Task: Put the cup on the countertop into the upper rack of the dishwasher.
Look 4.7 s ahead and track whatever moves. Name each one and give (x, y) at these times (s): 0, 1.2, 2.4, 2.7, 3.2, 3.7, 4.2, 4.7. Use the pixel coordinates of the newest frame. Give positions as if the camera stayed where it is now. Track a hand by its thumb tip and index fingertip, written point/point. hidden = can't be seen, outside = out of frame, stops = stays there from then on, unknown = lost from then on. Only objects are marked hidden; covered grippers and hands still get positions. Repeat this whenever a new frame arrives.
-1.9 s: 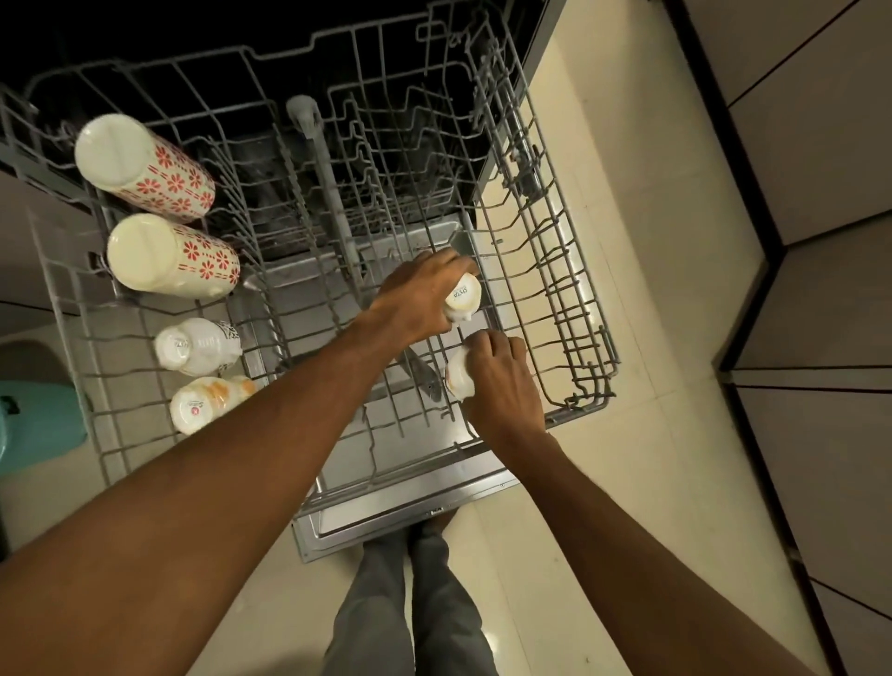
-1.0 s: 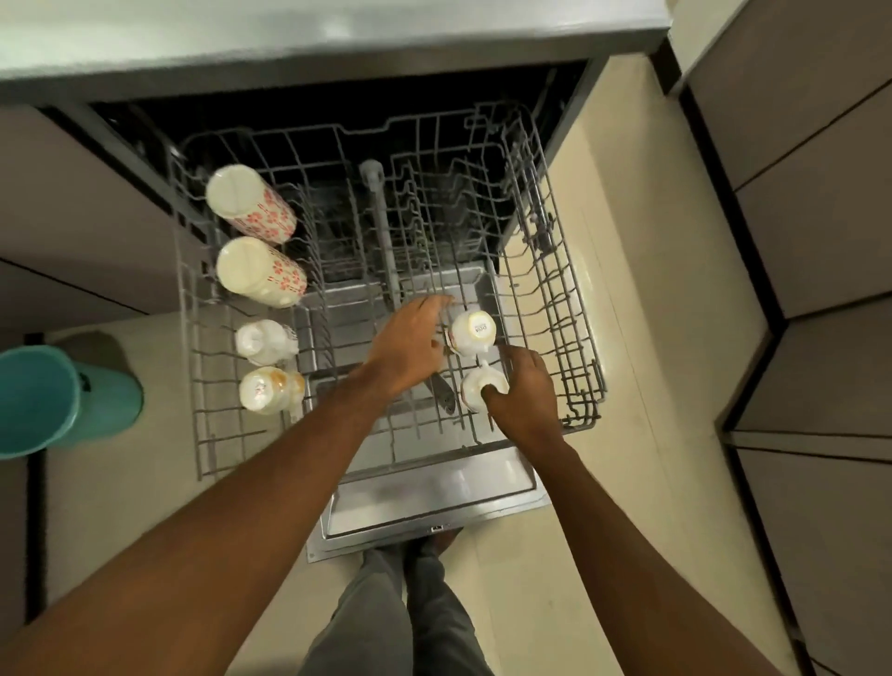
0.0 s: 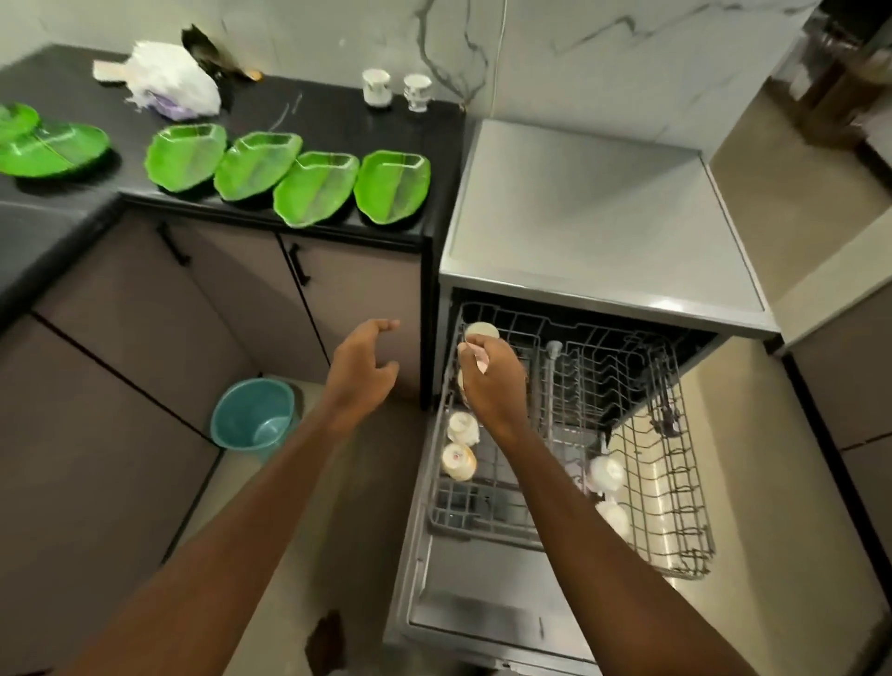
white patterned teacup: (376, 88) (376, 88) (376, 88) (376, 88) (374, 86) (369, 77) (332, 103) (282, 152)
white patterned teacup: (417, 92) (417, 92) (417, 92) (417, 92) (414, 86) (418, 86) (402, 108) (367, 163)
left hand: (390, 363)/(393, 323) (261, 169)/(255, 136) (368, 89)/(353, 69) (386, 93)/(367, 79) (384, 87)/(368, 76) (381, 80)/(361, 67) (346, 112)/(321, 90) (294, 164)/(269, 134)
right hand: (466, 347)/(469, 340) (319, 156)/(333, 150) (398, 87)/(419, 78) (399, 92)/(428, 82) (397, 87)/(422, 82) (397, 85)/(427, 80) (377, 111)/(415, 105) (335, 164)/(380, 157)

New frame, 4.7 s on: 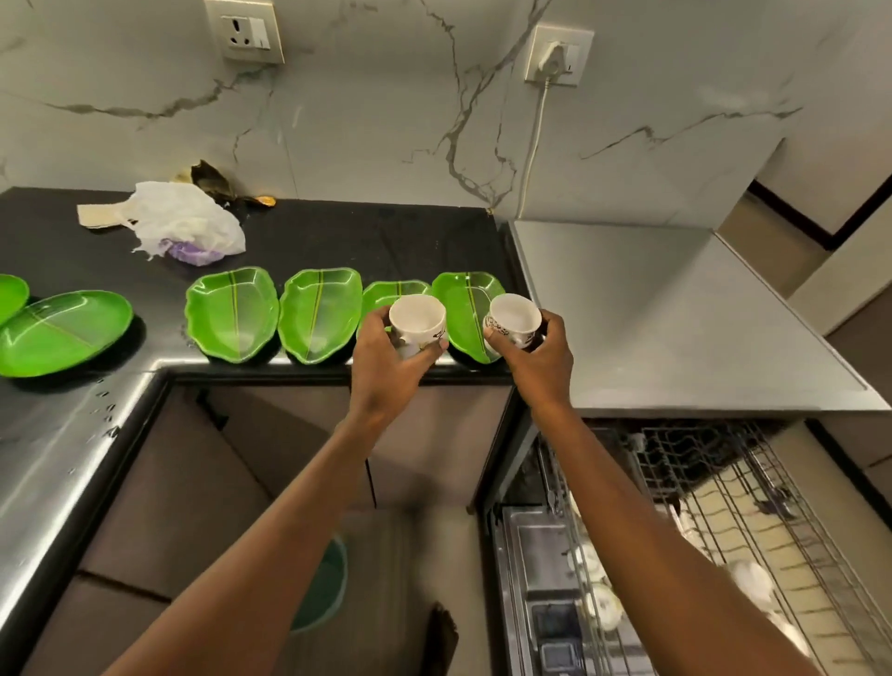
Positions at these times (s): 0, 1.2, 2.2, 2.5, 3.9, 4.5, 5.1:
white patterned teacup: (417, 323) (777, 611) (776, 520) (734, 490) (714, 486) (720, 488) (742, 508)
white patterned teacup: (513, 322) outside (862, 564) (788, 534) (724, 526) (726, 525) (753, 539)
left hand: (446, 341)/(401, 307) (827, 647)/(751, 581) (797, 538)/(743, 505) (746, 501)/(708, 470) (704, 501)/(709, 469) (687, 499)/(689, 470) (723, 578)/(717, 551)
right hand: (486, 331)/(527, 313) (880, 630)/outside (846, 579)/(873, 557) (772, 544)/(781, 518) (727, 542)/(716, 498) (743, 534)/(711, 505) (778, 578)/(763, 556)

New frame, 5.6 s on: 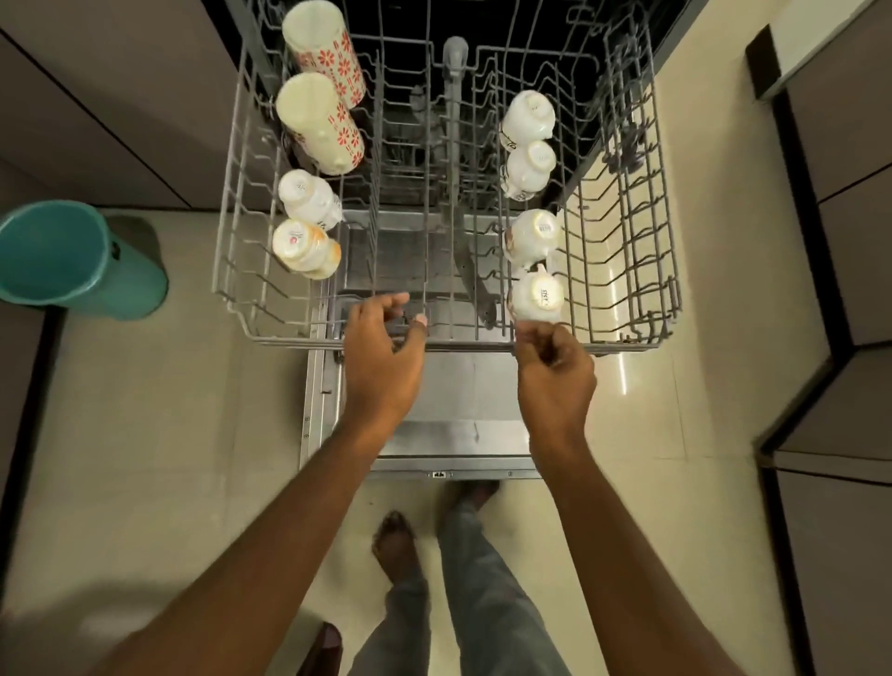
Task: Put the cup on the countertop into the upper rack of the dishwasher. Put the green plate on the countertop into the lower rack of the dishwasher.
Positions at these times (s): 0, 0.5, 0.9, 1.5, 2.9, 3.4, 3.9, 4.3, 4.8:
upper wire dishwasher rack: (449, 174) (450, 179) (459, 126) outside outside stops
lower wire dishwasher rack: hidden hidden hidden hidden (435, 166) (434, 179) (438, 213) (439, 245) (442, 258)
left hand: (421, 314)/(409, 295) (354, 318)/(383, 318) (375, 270)/(403, 272) (390, 120)/(413, 128) (410, 186)/(398, 155) (398, 223)/(392, 216) (397, 298)/(395, 283) (395, 344)/(395, 328) (386, 354)/(391, 338)
right hand: (520, 335)/(519, 331) (543, 335)/(526, 339) (543, 276)/(535, 282) (533, 124)/(530, 139) (479, 187)/(481, 167) (488, 229)/(480, 223) (493, 303)/(482, 299) (490, 345)/(483, 345) (500, 365)/(483, 348)

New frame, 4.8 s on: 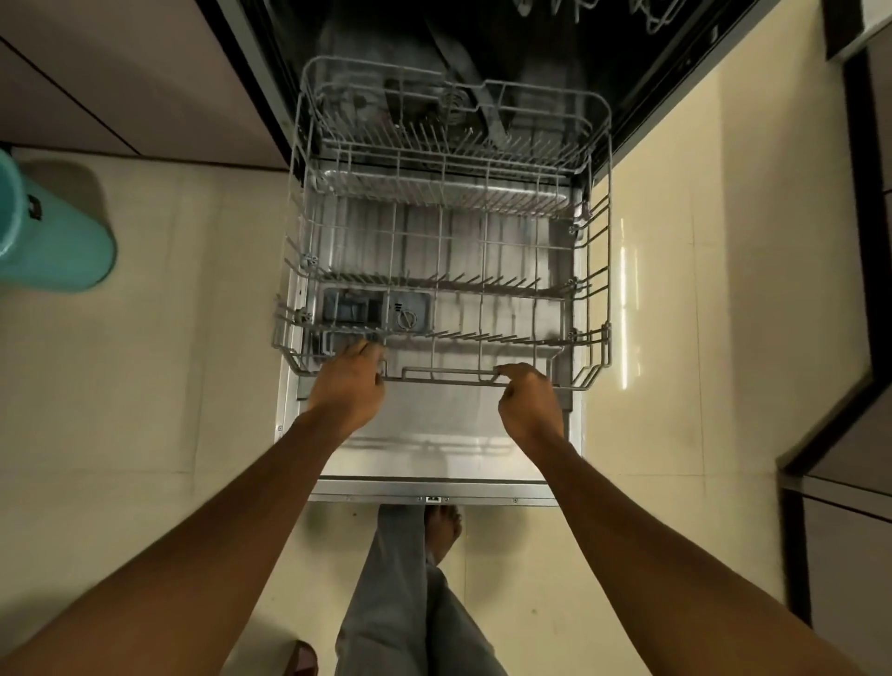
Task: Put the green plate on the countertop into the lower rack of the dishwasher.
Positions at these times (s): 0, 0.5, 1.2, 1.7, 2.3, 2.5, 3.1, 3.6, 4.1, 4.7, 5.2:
left hand: (376, 372)/(382, 349) (357, 323)/(333, 269) unknown
right hand: (519, 391)/(498, 366) (482, 300)/(482, 267) unknown

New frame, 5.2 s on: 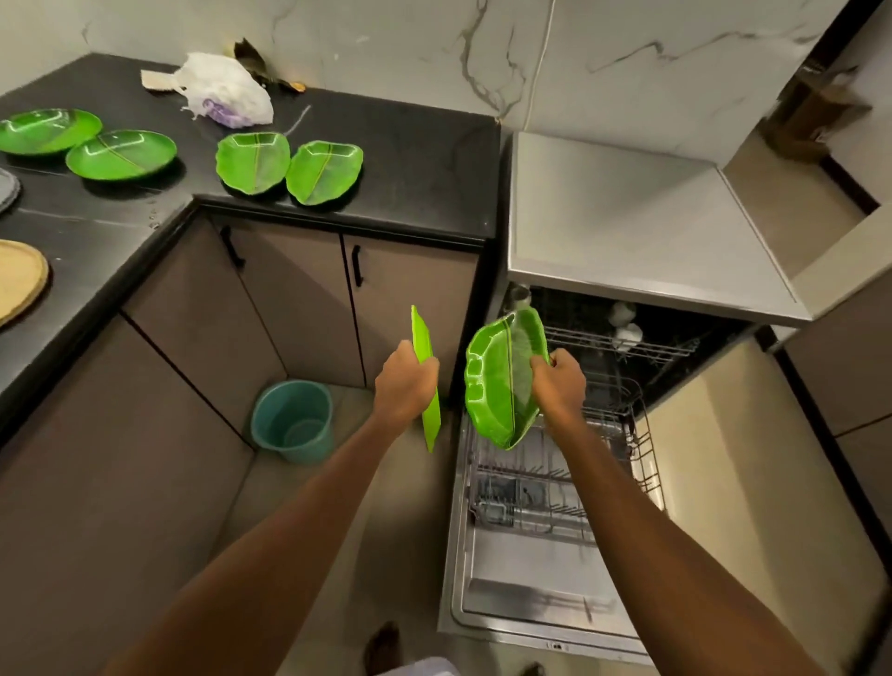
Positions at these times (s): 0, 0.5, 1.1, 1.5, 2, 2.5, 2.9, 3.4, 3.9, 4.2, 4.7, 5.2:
green leaf-shaped plate: (505, 376) (629, 441) (646, 443) (635, 442) (644, 422) (630, 418) (623, 419) (628, 412) stops
green leaf-shaped plate: (425, 376) (565, 433) (597, 416) (586, 429) (590, 439) (592, 429) (585, 430) (586, 423) (617, 415) (624, 411) (624, 410) (612, 414)
left hand: (428, 359)/(419, 363) (581, 421)/(579, 424) (606, 404)/(608, 406) (600, 417)/(594, 416) (602, 429)/(598, 427) (608, 420)/(598, 422) (599, 425)/(590, 426) (600, 440)/(592, 435) (585, 436)/(574, 437) stops
right hand: (539, 360)/(549, 371) (662, 427)/(684, 443) (669, 430)/(686, 437) (655, 433)/(660, 441) (658, 417)/(661, 421) (640, 412)/(641, 415) (628, 407)/(637, 408) (599, 417)/(598, 424) (633, 399)/(633, 406) (632, 393)/(635, 396) (631, 388)/(635, 388) (623, 398)/(630, 383)

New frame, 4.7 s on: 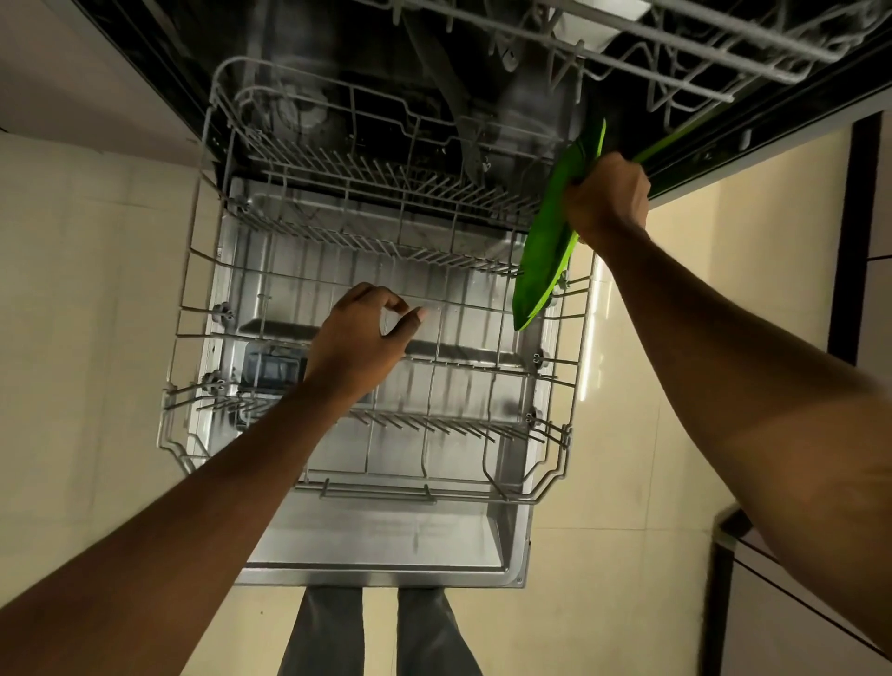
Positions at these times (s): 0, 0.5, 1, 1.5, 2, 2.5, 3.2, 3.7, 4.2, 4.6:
green leaf-shaped plate: (556, 227) (531, 232) (529, 233) (534, 227) (534, 227) (534, 227) (534, 227) (534, 227) hidden hidden
left hand: (423, 311)/(404, 311) (420, 315)/(404, 316) (410, 325)/(395, 327) (373, 330)/(357, 300) outside/(51, 455) unknown
right hand: (581, 180)/(593, 179) (556, 205)/(585, 164) (550, 227)/(561, 204) (516, 273)/(513, 254) (452, 482)/(449, 378) unknown

